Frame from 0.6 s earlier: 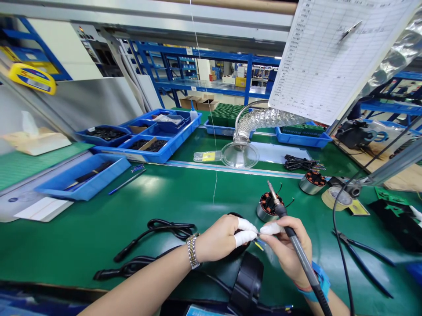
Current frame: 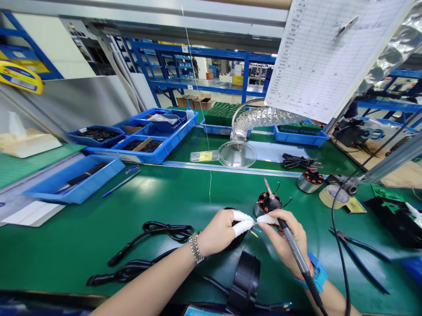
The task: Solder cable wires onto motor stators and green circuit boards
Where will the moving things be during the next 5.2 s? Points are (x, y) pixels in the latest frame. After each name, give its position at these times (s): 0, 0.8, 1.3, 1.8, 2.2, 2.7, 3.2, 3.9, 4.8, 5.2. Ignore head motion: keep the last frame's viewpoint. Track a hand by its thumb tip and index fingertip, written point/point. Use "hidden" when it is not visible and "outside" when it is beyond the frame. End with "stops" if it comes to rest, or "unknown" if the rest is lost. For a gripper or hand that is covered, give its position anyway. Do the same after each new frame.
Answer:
soldering iron: (290, 237) (280, 223) (282, 226) (278, 213) (282, 212) (280, 215) (276, 212) (282, 217) (313, 250) (311, 249)
motor stator with copper windings: (265, 205) (264, 208) (264, 218) (262, 221) (264, 221) (262, 223) (261, 221) (262, 223) (267, 217) (267, 217)
left hand: (254, 224)/(256, 230) (244, 210)/(236, 222) (241, 209)/(236, 220) (249, 205)/(245, 213) (251, 206)/(249, 213) (251, 208)/(249, 215) (252, 210)/(250, 217) (251, 208)/(250, 215) stops
right hand: (264, 224)/(268, 216) (268, 218)/(267, 206) (265, 225)/(265, 213) (262, 205)/(264, 195) (265, 208)/(268, 197) (261, 210)/(265, 198) (257, 215)/(260, 197) (260, 210)/(266, 198) (294, 240)/(288, 230) (291, 238)/(285, 229)

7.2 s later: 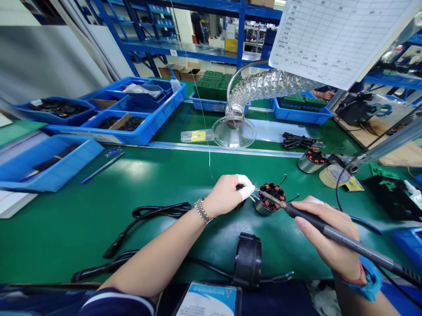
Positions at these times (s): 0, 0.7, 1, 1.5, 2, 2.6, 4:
soldering iron: (322, 226) (325, 225) (328, 224) (306, 222) (275, 221) (296, 218) (324, 209)
black cable with round end cap: (166, 211) (168, 211) (168, 211) (167, 213) (165, 215) (163, 217) (182, 214)
thin solder wire: (210, 160) (211, 160) (211, 160) (211, 161) (209, 165) (217, 165) (235, 160)
left hand: (253, 188)/(251, 196) (253, 187)/(252, 195) (254, 187)/(252, 196) (255, 188)/(252, 196) (255, 197)/(254, 206) (249, 201)/(249, 203) (280, 197)/(271, 206)
right hand: (298, 218)/(293, 208) (301, 217)/(300, 203) (304, 215)/(307, 201) (281, 212)/(286, 201) (262, 214)/(254, 207) (269, 213)/(280, 198) (299, 199)/(306, 187)

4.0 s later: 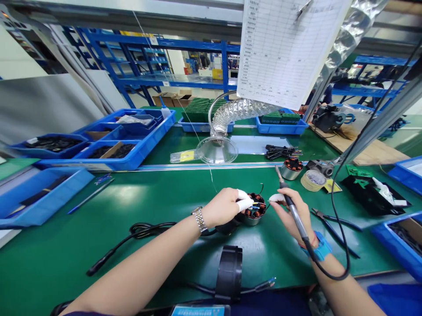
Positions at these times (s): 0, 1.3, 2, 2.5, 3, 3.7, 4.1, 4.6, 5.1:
soldering iron: (293, 210) (291, 208) (326, 225) (323, 228) (320, 226) (318, 223) stops
black cable with round end cap: (160, 229) (173, 223) (176, 223) stops
thin solder wire: (211, 175) (222, 173) (221, 172) (219, 173) stops
left hand: (253, 203)/(246, 214) (262, 203)/(254, 213) (261, 201)/(256, 211) stops
right hand: (273, 204)/(276, 192) (267, 204)/(269, 192) (307, 221)/(304, 208) (302, 221)/(296, 214) (300, 220)/(293, 213) (297, 218)/(291, 211) stops

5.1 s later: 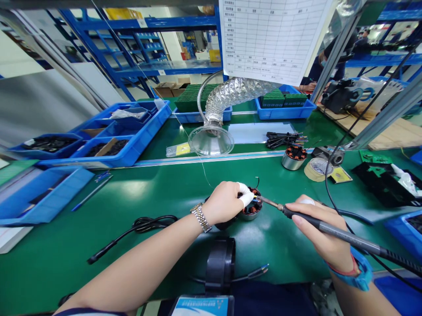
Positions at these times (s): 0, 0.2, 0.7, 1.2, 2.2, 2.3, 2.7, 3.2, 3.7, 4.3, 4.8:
soldering iron: (318, 226) (318, 225) (323, 224) (321, 222) (296, 203) (283, 191) (277, 197) (266, 208) (273, 208) (275, 213) (307, 210)
black cable with round end cap: (156, 223) (156, 223) (156, 223) (157, 223) (155, 227) (153, 231) (134, 233) (122, 238) (129, 237) (127, 237) (134, 241)
thin solder wire: (204, 168) (204, 168) (204, 168) (203, 168) (198, 169) (191, 170) (199, 165) (194, 167) (190, 168) (194, 170) (183, 166)
left hand: (253, 195)/(248, 207) (253, 195)/(249, 207) (253, 195)/(249, 206) (253, 195)/(248, 206) (249, 196)/(248, 198) (246, 196)/(245, 195) (238, 202)/(242, 195) (235, 213)/(228, 205) (225, 196)/(234, 190) (242, 209)/(246, 211) (249, 206)/(246, 212)
right hand: (294, 218)/(286, 209) (294, 218)/(287, 209) (299, 216)/(292, 207) (296, 215)/(294, 202) (276, 195)/(277, 184) (266, 188)/(267, 174) (261, 193)/(259, 182) (245, 205)/(243, 193) (250, 206)/(253, 190) (249, 208)/(253, 195) (274, 207)/(284, 191)

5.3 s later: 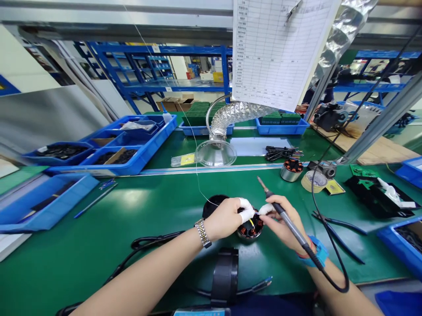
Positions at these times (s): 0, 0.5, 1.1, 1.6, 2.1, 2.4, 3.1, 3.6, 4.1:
soldering iron: (286, 219) (315, 237) (314, 250) (310, 246) (311, 242) (310, 241) (309, 242) (311, 242) (323, 242)
right hand: (262, 216)/(265, 202) (296, 231)/(291, 214) (299, 243)/(289, 233) (295, 240)/(284, 230) (296, 238)/(286, 226) (294, 237)/(284, 226) (295, 238)/(284, 227) (295, 238)/(285, 226) (307, 239)/(297, 226)

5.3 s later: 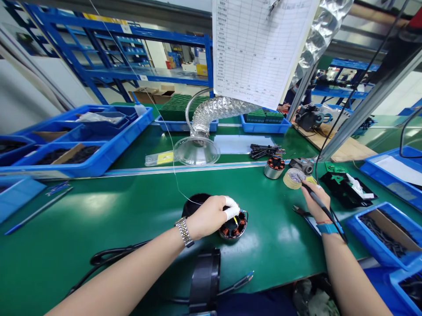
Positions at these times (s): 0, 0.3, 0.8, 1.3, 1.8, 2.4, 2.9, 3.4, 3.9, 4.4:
soldering iron: (315, 197) (316, 198) (287, 226) (247, 221) (252, 207) (253, 211) (248, 219) (252, 222) (255, 223) (255, 217)
motor stator with copper windings: (233, 227) (233, 227) (233, 227) (231, 224) (242, 238) (259, 254) (243, 276) (249, 278) (251, 276) (255, 260)
black cable with round end cap: (122, 254) (121, 253) (120, 254) (120, 253) (162, 242) (144, 254) (133, 268) (139, 265) (144, 261) (146, 249)
thin solder wire: (175, 174) (174, 174) (173, 175) (162, 182) (145, 186) (149, 183) (134, 192) (141, 191) (144, 189) (149, 180)
left hand: (241, 210)/(238, 218) (240, 211)/(240, 218) (228, 196)/(229, 201) (222, 210)/(229, 197) (207, 190)/(210, 195) (199, 203)/(202, 208) (192, 214)/(196, 221) (197, 210)/(200, 218) (204, 205)/(203, 213) (205, 202)/(204, 208)
right hand: (302, 188)/(302, 182) (303, 189)/(304, 182) (272, 219)/(271, 212) (227, 245)/(242, 205) (247, 212)/(240, 193) (261, 214)/(240, 198) (256, 251)/(241, 201) (263, 251)/(243, 202) (260, 241)/(240, 206) (255, 219)/(237, 207)

